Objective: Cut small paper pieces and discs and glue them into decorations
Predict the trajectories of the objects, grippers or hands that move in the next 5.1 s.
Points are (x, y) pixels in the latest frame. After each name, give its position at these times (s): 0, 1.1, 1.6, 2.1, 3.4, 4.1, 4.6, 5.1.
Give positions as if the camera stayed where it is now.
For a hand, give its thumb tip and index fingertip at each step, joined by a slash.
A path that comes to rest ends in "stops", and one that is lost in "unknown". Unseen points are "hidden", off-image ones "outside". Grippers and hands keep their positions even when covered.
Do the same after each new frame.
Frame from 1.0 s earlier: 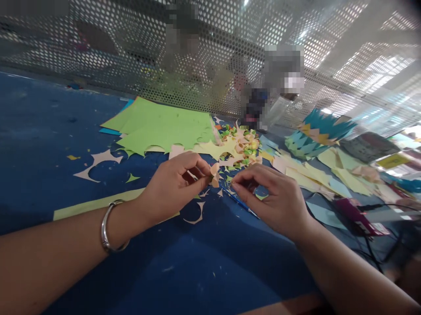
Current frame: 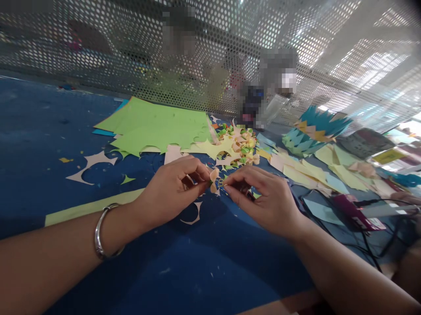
left hand: (207, 183)/(209, 183) (205, 187)/(211, 188) (206, 187)/(209, 191) (205, 186)/(210, 188) (205, 189)/(210, 192) (206, 190)/(209, 193) (207, 190)/(208, 194) (206, 187)/(205, 191)
right hand: (230, 187)/(228, 191) (230, 187)/(228, 192) (230, 188)/(228, 193) (225, 191)/(224, 180) (224, 189)/(224, 186) (225, 188)/(225, 187) (225, 191)/(224, 189) (225, 189)/(225, 180)

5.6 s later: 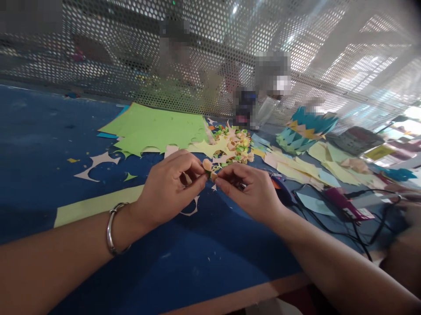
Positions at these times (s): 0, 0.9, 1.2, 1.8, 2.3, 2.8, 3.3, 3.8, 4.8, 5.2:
pale pink paper sheet with cut-outs: (172, 151) (172, 151) (172, 151) (175, 161) (173, 147) (184, 153) (201, 162) (206, 163) (195, 154) (196, 154)
brown cardboard disc: hidden (204, 176) (204, 176) (203, 177) (207, 170) (219, 161) (204, 179) (203, 185) (193, 174) (193, 175)
small thread snips: hidden (243, 194) hidden hidden hidden hidden hidden hidden (250, 202) (239, 183)
left hand: (205, 176)/(202, 179) (163, 175)/(164, 178) (161, 183)/(158, 182) (181, 171)/(167, 160) (169, 156)/(166, 141) (184, 161)/(187, 166) (209, 192)/(218, 184) (212, 191)/(211, 183) (199, 179)/(202, 174) (199, 179)/(201, 173)
right hand: (216, 181)/(218, 183) (242, 156)/(243, 160) (220, 187)/(222, 188) (203, 187)/(204, 178) (213, 171)/(211, 173) (227, 160)/(225, 163) (211, 172)/(211, 171) (204, 181)/(215, 182) (226, 188)/(232, 191) (237, 185)/(242, 188)

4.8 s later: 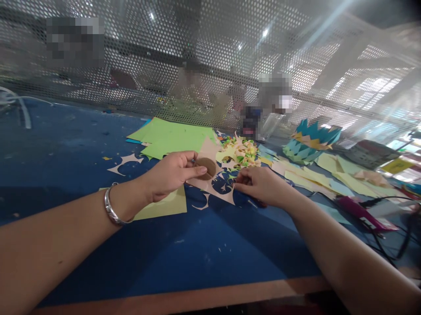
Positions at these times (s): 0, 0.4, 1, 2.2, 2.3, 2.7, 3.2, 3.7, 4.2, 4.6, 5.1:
pale pink paper sheet with cut-outs: (208, 153) (208, 152) (218, 159) (205, 147) (205, 147) (201, 145) (200, 146) (198, 145) (204, 149) (207, 148) (211, 147)
brown cardboard disc: (206, 168) (206, 168) (217, 177) (208, 164) (207, 164) (206, 162) (208, 163) (207, 160) (213, 167) stops
small thread snips: (258, 200) (247, 185) (235, 178) (227, 172) (229, 169) (226, 167) (227, 165) (227, 162) (229, 168) stops
left hand: (212, 170)/(214, 167) (212, 170)/(213, 167) (223, 178)/(225, 177) (216, 164)/(215, 160) (216, 165)/(215, 159) (214, 162)/(213, 156) (216, 164)/(215, 157) (214, 160)/(215, 154) (221, 169)/(223, 161) (220, 169)/(220, 160) (219, 170)/(218, 163)
right hand: (235, 186)/(240, 189) (245, 185)/(250, 188) (232, 186)/(239, 188) (222, 178)/(226, 168) (222, 176)/(226, 168) (228, 168)/(224, 166) (232, 167)/(225, 165) (232, 168)/(225, 166) (230, 169)/(224, 169) (232, 174)/(226, 170) (231, 173)/(227, 171)

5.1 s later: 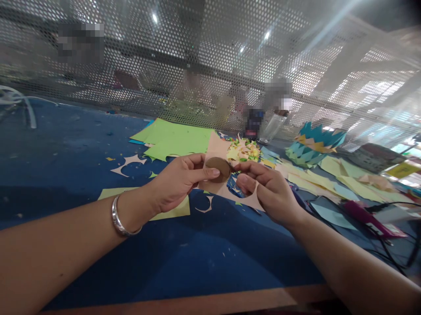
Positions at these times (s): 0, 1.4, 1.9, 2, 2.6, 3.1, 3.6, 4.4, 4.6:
pale pink paper sheet with cut-outs: (216, 149) (221, 152) (226, 155) (226, 155) (230, 158) (231, 158) (229, 163) (208, 170) (207, 171)
brown cardboard disc: (218, 170) (218, 173) (217, 173) (216, 173) (219, 175) (219, 176) (220, 178) (221, 179) (219, 182)
left hand: (225, 173)/(224, 166) (226, 177)/(223, 169) (223, 177)/(223, 172) (223, 177)/(224, 172) (225, 179)/(228, 173) (225, 180)/(223, 172) (225, 182)/(228, 175) (224, 185)/(230, 183) (223, 187)/(228, 191)
right hand: (237, 176)/(232, 173) (238, 177)/(232, 176) (239, 179)/(234, 181) (238, 179)/(234, 181) (239, 180)/(232, 180) (238, 180)/(229, 177) (239, 181)/(230, 177) (240, 183)/(232, 179) (239, 185)/(230, 180)

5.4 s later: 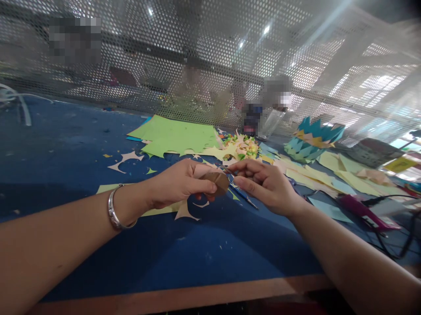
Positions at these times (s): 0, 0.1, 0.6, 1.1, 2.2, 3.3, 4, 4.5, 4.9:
pale pink paper sheet with cut-outs: (205, 171) (205, 169) (207, 167) (209, 159) (197, 144) (206, 154) (206, 155) (208, 157) (209, 160)
brown cardboard disc: (216, 183) (215, 181) (214, 180) (218, 174) (209, 157) (217, 169) (216, 170) (217, 174) (216, 177)
small thread snips: (231, 174) (231, 169) (229, 171) (233, 163) (230, 167) (234, 170) (235, 170) (234, 172) (233, 173)
left hand: (219, 191)/(224, 194) (218, 187)/(224, 188) (224, 190)/(221, 186) (222, 178)/(224, 175) (216, 161)/(215, 152) (223, 175)/(227, 172) (223, 176)/(224, 174) (221, 180)/(224, 175) (221, 183)/(223, 184)
right hand: (233, 180)/(226, 173) (232, 178)/(227, 169) (225, 181)/(225, 165) (232, 172)/(229, 161) (236, 176)/(226, 167) (239, 174)/(226, 168) (238, 175)/(227, 169) (238, 178)/(227, 172) (237, 182)/(227, 175)

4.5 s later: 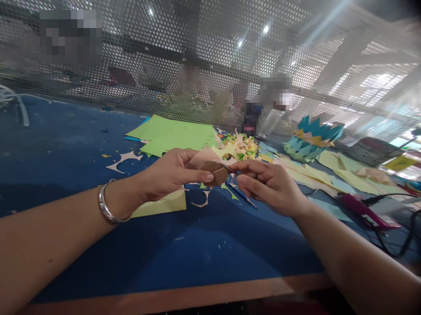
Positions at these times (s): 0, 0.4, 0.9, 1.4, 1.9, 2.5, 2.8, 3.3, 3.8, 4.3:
pale pink paper sheet with cut-outs: (206, 157) (206, 159) (208, 164) (209, 167) (210, 167) (211, 170) (211, 171) (207, 163) (206, 166) (205, 163)
brown cardboard disc: (214, 173) (214, 176) (214, 180) (214, 185) (213, 183) (213, 186) (212, 187) (211, 178) (213, 182) (210, 178)
small thread snips: (232, 171) (231, 173) (230, 177) (228, 180) (227, 180) (225, 179) (225, 180) (226, 171) (222, 168) (223, 169)
left hand: (219, 179)/(222, 174) (219, 182)/(221, 183) (217, 187)/(220, 188) (215, 192)/(218, 194) (215, 190)/(216, 188) (213, 191)/(216, 192) (214, 194)/(217, 192) (214, 184)/(219, 174) (216, 188)/(220, 180) (220, 183)/(207, 157)
right hand: (236, 177)/(225, 172) (235, 181)/(225, 175) (233, 184)/(224, 179) (231, 188)/(221, 182) (231, 187)/(222, 181) (231, 189)/(221, 183) (231, 190)/(223, 184) (226, 185)/(227, 173) (225, 176)/(223, 178) (218, 178)/(221, 176)

